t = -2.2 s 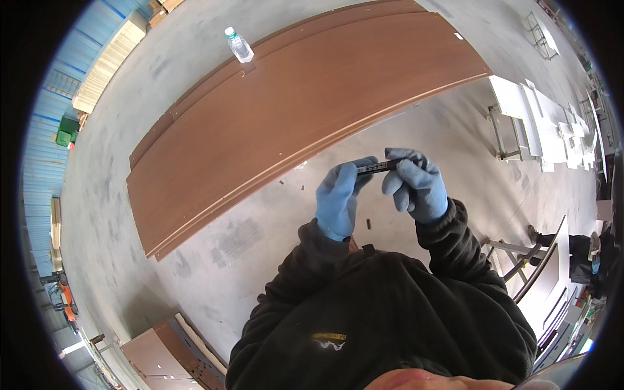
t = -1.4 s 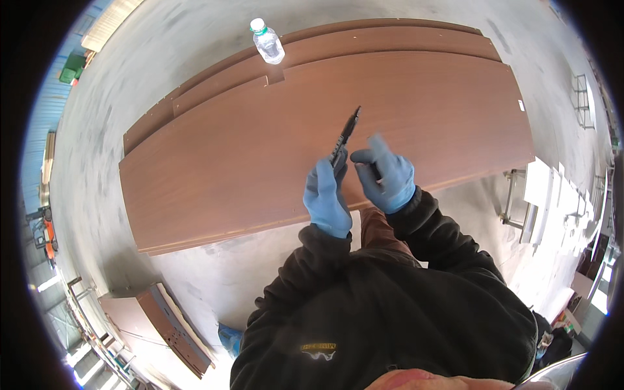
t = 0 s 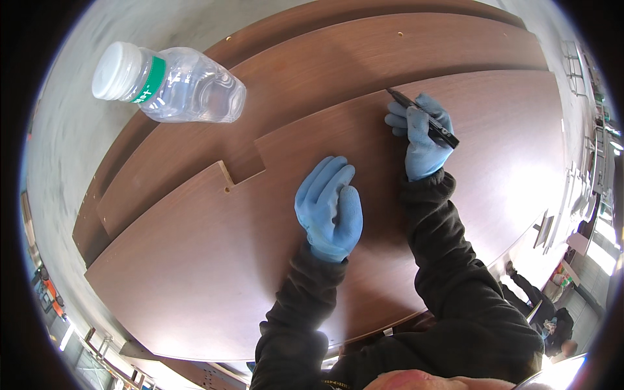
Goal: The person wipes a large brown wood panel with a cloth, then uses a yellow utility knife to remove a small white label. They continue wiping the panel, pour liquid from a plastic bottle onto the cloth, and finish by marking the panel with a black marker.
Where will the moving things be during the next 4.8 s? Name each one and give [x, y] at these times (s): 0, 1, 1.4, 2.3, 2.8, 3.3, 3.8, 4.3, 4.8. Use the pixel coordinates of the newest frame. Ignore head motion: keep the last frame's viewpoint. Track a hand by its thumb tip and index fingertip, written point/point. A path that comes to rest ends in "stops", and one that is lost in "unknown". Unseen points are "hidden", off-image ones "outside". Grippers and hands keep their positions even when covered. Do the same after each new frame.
black marker: [425, 119] [424, 120] [420, 120] [405, 121] [407, 123] [397, 126] [371, 133] [343, 146] [332, 148]
left hand: [347, 184]/[350, 170] [346, 185]/[347, 172] [348, 188]/[348, 171] [348, 187]/[348, 170] [349, 188]/[349, 170] [348, 184]/[348, 170] [352, 184]/[349, 169] [308, 208]/[315, 188] [312, 204]/[316, 184]
right hand: [414, 108]/[413, 95] [413, 109]/[414, 97] [408, 109]/[411, 97] [388, 113]/[391, 99] [386, 117]/[390, 102] [378, 119]/[382, 102] [349, 130]/[355, 113] [325, 145]/[324, 125] [309, 149]/[312, 130]

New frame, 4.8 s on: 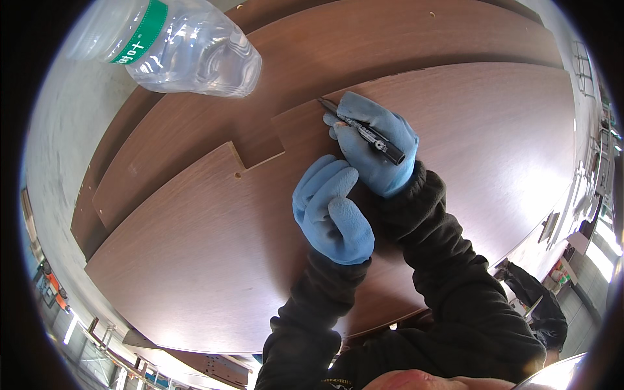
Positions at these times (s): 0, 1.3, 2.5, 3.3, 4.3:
black marker: [364, 131] [384, 123] [420, 114] [462, 106] [401, 128]
left hand: [343, 195]/[346, 171] [342, 192]/[345, 166] [334, 195]/[342, 167] [339, 194]/[346, 170] [341, 225]/[348, 184]
right hand: [336, 130]/[342, 108] [356, 118]/[364, 98] [406, 102]/[408, 87] [455, 95]/[456, 83] [382, 121]/[386, 94]

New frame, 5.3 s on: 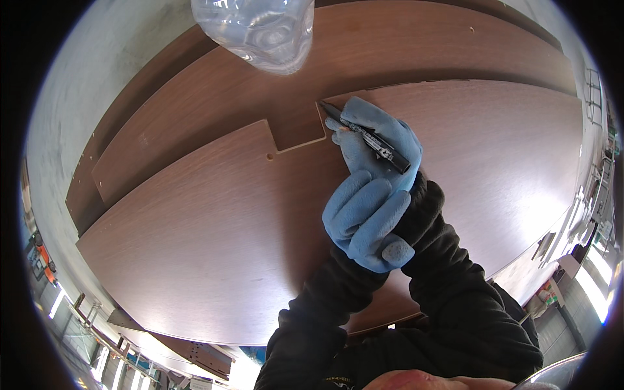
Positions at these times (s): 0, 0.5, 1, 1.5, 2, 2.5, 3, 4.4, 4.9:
black marker: [367, 136] [379, 133] [403, 129] [401, 135] [309, 150] [279, 158] [277, 160] [335, 132] [296, 298]
left hand: [417, 248]/[402, 194] [412, 237]/[398, 186] [410, 237]/[396, 180] [422, 234]/[411, 176] [367, 345]/[379, 295] [308, 274]/[308, 242] [298, 278]/[303, 242] [285, 252]/[280, 233] [275, 299]/[287, 283]
right hand: [335, 143]/[343, 115] [348, 131]/[362, 106] [385, 119]/[388, 101] [389, 130]/[389, 106] [288, 146]/[291, 117] [256, 157]/[257, 135] [256, 157]/[256, 136] [316, 129]/[320, 109] [289, 292]/[278, 288]

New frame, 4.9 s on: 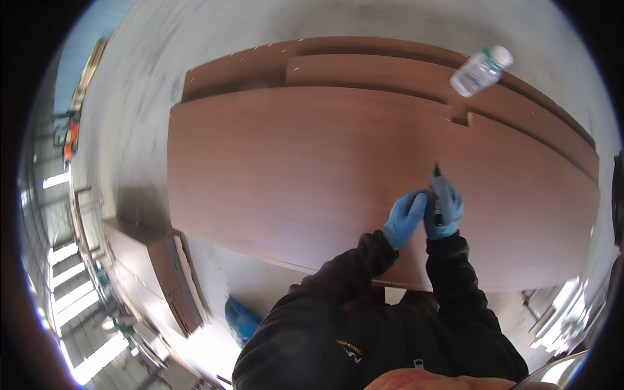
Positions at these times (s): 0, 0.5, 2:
black marker: [437, 195] [427, 313] [543, 293]
left hand: [417, 198]/[422, 195] [421, 305]/[422, 310] [514, 206]/[515, 196]
right hand: [430, 194]/[435, 181] [414, 316]/[438, 311] [543, 289]/[550, 284]

